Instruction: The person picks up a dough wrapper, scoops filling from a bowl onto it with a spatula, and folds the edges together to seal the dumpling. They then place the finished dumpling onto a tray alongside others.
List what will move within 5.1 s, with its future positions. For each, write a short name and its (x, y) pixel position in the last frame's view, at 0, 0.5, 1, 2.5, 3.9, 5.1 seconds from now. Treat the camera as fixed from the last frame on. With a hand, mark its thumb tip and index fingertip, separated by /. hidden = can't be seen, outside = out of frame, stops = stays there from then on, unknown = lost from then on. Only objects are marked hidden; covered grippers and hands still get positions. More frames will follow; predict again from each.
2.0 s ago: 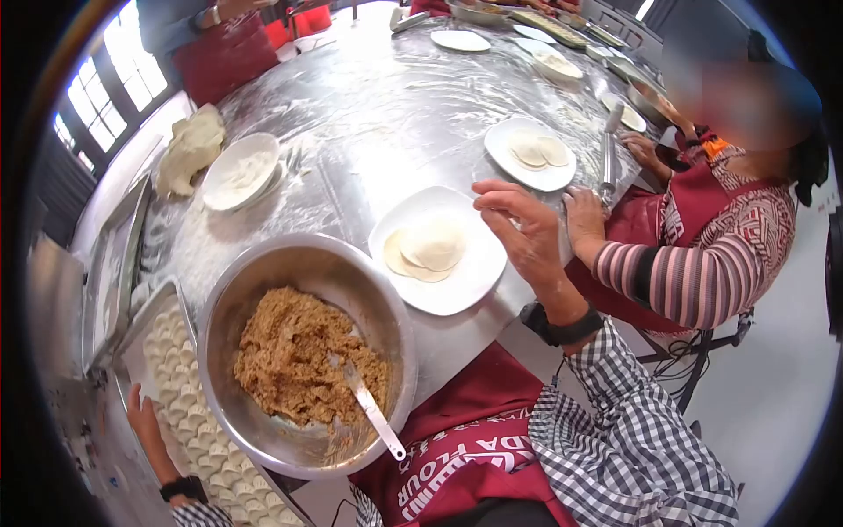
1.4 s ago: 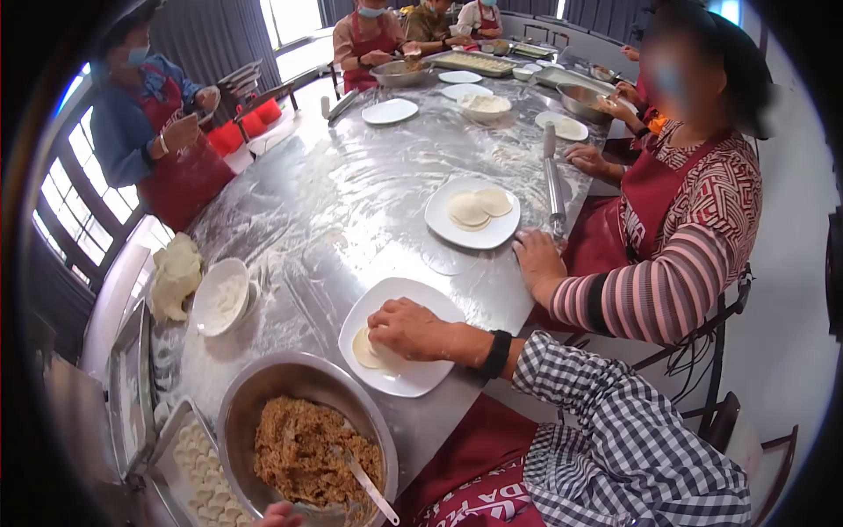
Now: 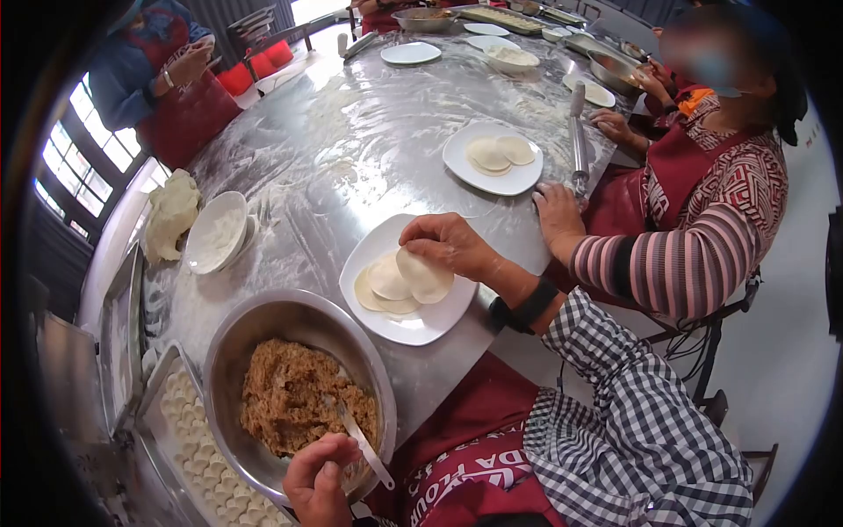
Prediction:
round dough wrapper: (424, 275) (298, 378) (282, 458) (304, 501) (303, 484) (322, 443)
flat metal spatula: (361, 440) (361, 440) (374, 417) (404, 410) (385, 364) (387, 426)
left hand: (331, 462)/(332, 440) (285, 440)/(308, 407) (256, 471)/(252, 447) (274, 514)/(269, 490) (269, 506)/(267, 476) (276, 464)/(287, 430)
right hand: (407, 249)/(402, 246) (339, 399)/(317, 390) (396, 471)/(379, 464) (367, 439)/(351, 437) (337, 370)/(328, 373) (396, 462)/(377, 462)

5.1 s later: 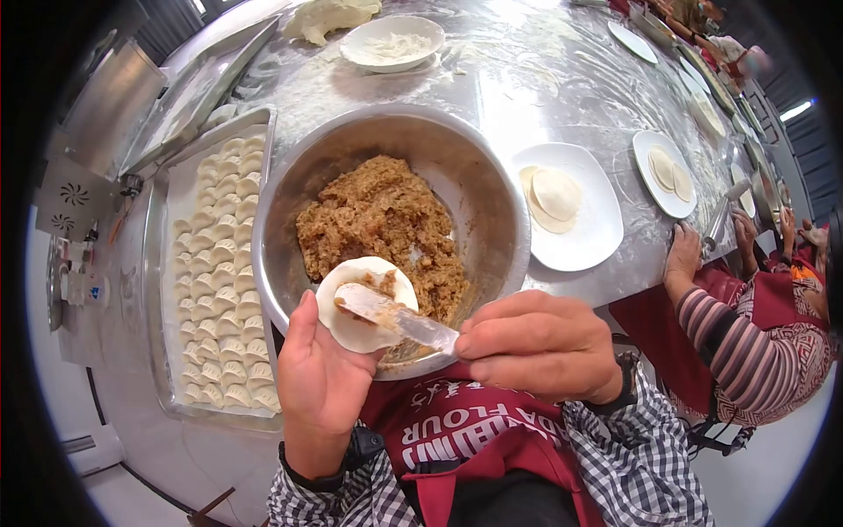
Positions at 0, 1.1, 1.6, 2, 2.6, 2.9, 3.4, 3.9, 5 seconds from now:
round dough wrapper: (366, 304) (363, 301) (368, 300) (387, 309) (388, 310) (377, 311) (370, 310) (432, 330) (453, 319)
flat metal spatula: (424, 329) (449, 326) (460, 330) (480, 300) (483, 301) (497, 285) (457, 306) hidden (512, 312)
left hand: (307, 295)/(350, 265) (313, 296)/(350, 265) (318, 296)/(354, 264) (329, 295)/(369, 270) (328, 294)/(369, 270) (320, 299)/(355, 273) (319, 296)/(350, 263) (378, 313)/(415, 281) (473, 340)/(438, 282)
right hand: (493, 377)/(483, 364) (503, 375)/(496, 360) (512, 371)/(505, 360) (528, 296)/(516, 279) (531, 293)/(518, 276) (554, 272)/(544, 255) (485, 333)/(479, 325) (485, 343)/(486, 325) (489, 332)/(500, 297)

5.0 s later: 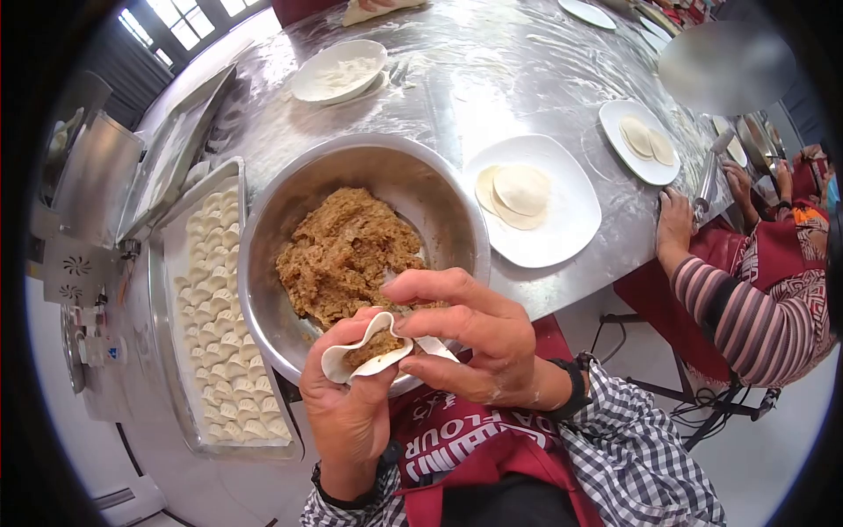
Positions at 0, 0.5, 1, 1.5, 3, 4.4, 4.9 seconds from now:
round dough wrapper: (367, 350) (361, 355) (375, 354) (381, 354) (393, 361) (397, 345) (405, 359)
left hand: (389, 367)/(357, 316) (390, 363)/(358, 320) (397, 370)/(353, 305) (412, 362)/(380, 311) (418, 365)/(391, 311) (407, 358)/(393, 297) (418, 364)/(406, 317)
right hand: (407, 358)/(404, 327) (396, 344)/(402, 329) (399, 355)/(398, 313) (412, 349)/(415, 333) (416, 360)/(414, 336) (417, 349)/(415, 335) (414, 360)/(416, 337)

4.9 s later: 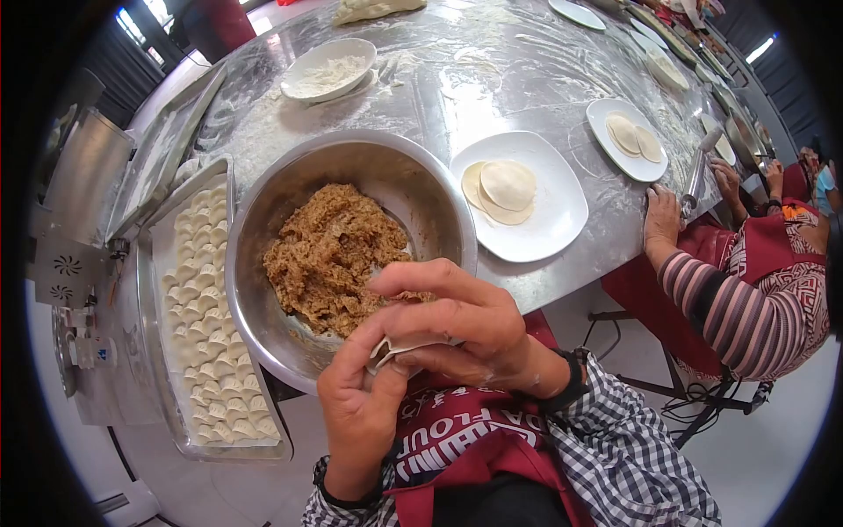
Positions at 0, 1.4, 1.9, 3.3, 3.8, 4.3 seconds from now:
round dough wrapper: (393, 352) (385, 335) (397, 345) (390, 337) (403, 341) (395, 333)
left hand: (405, 357)/(393, 310) (395, 349)/(382, 293) (407, 352)/(376, 295) (400, 349)/(383, 299) (404, 348)/(372, 288) (384, 341)/(396, 290)
right hand: (401, 352)/(404, 329) (401, 349)/(403, 333) (400, 346)/(407, 329) (403, 341)/(403, 322) (398, 347)/(398, 328) (407, 336)/(408, 324)

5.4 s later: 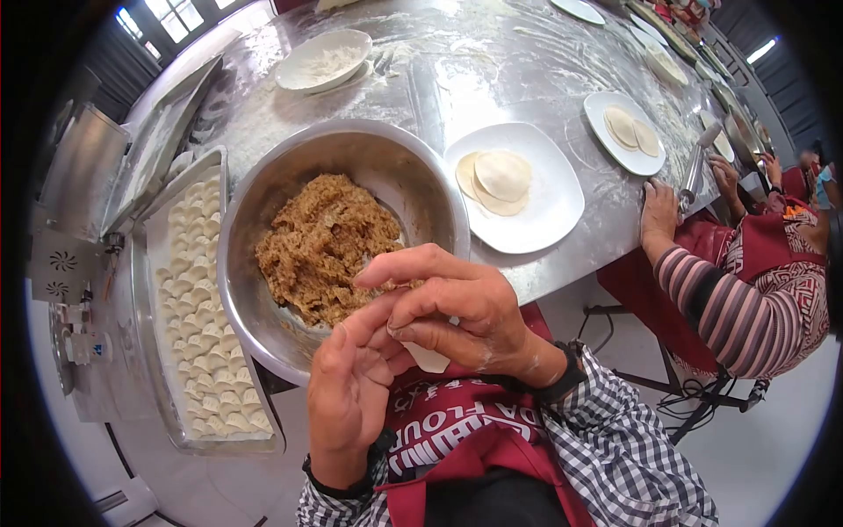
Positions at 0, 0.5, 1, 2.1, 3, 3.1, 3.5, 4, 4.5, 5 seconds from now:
round dough wrapper: (398, 329) hidden hidden hidden hidden (386, 336) (387, 333) (385, 334) (382, 352) (380, 352)
left hand: (331, 326)/(397, 292) (329, 333)/(384, 295) (344, 329)/(394, 301) (345, 333)/(382, 293) (340, 318)/(382, 284) (347, 320)/(383, 282) (358, 325)/(386, 285) (350, 320)/(381, 281) (341, 326)/(372, 286) (336, 325)/(369, 291)
right hand: (401, 334)/(394, 325) (396, 342)/(408, 340) (399, 354)/(393, 345) (400, 344)/(392, 338) (401, 346)/(393, 330) (395, 340)/(384, 318) (395, 343)/(383, 326) (392, 345)/(389, 332) (381, 360)/(372, 322) (383, 367)/(375, 326)

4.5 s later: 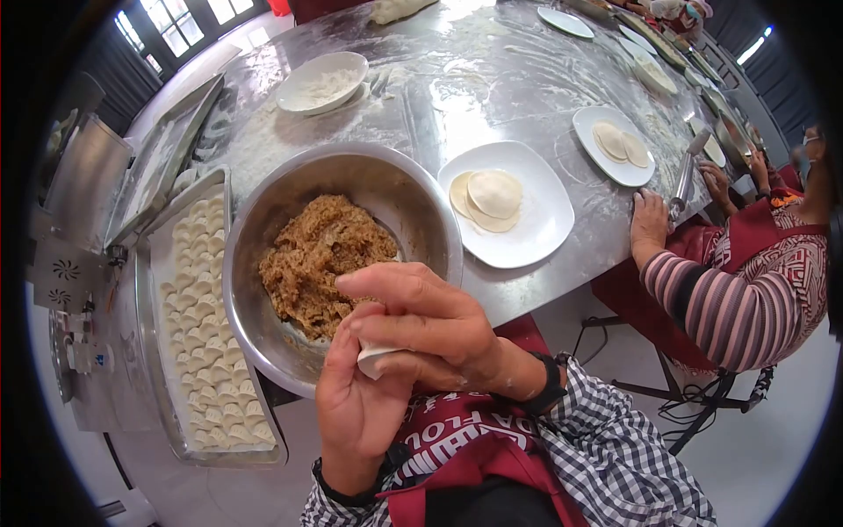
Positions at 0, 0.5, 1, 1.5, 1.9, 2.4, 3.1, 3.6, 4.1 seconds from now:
round dough wrapper: (377, 357) (375, 357) (378, 355) (383, 366) (392, 340) (394, 344) (395, 347) (407, 359) (402, 340)
left hand: (339, 334)/(367, 297) (334, 333)/(364, 301) (340, 331)/(378, 300) (333, 328)/(398, 299) (337, 322)/(396, 289) (341, 327)/(397, 294) (346, 326)/(400, 299) (335, 323)/(404, 306) (328, 325)/(399, 301)
right hand: (376, 363)/(367, 328) (378, 371)/(370, 332) (379, 370)/(367, 336) (390, 374)/(373, 354) (395, 367)/(390, 353) (396, 376)/(392, 358) (395, 379)/(388, 363) (401, 385)/(386, 362) (406, 367)/(394, 351)

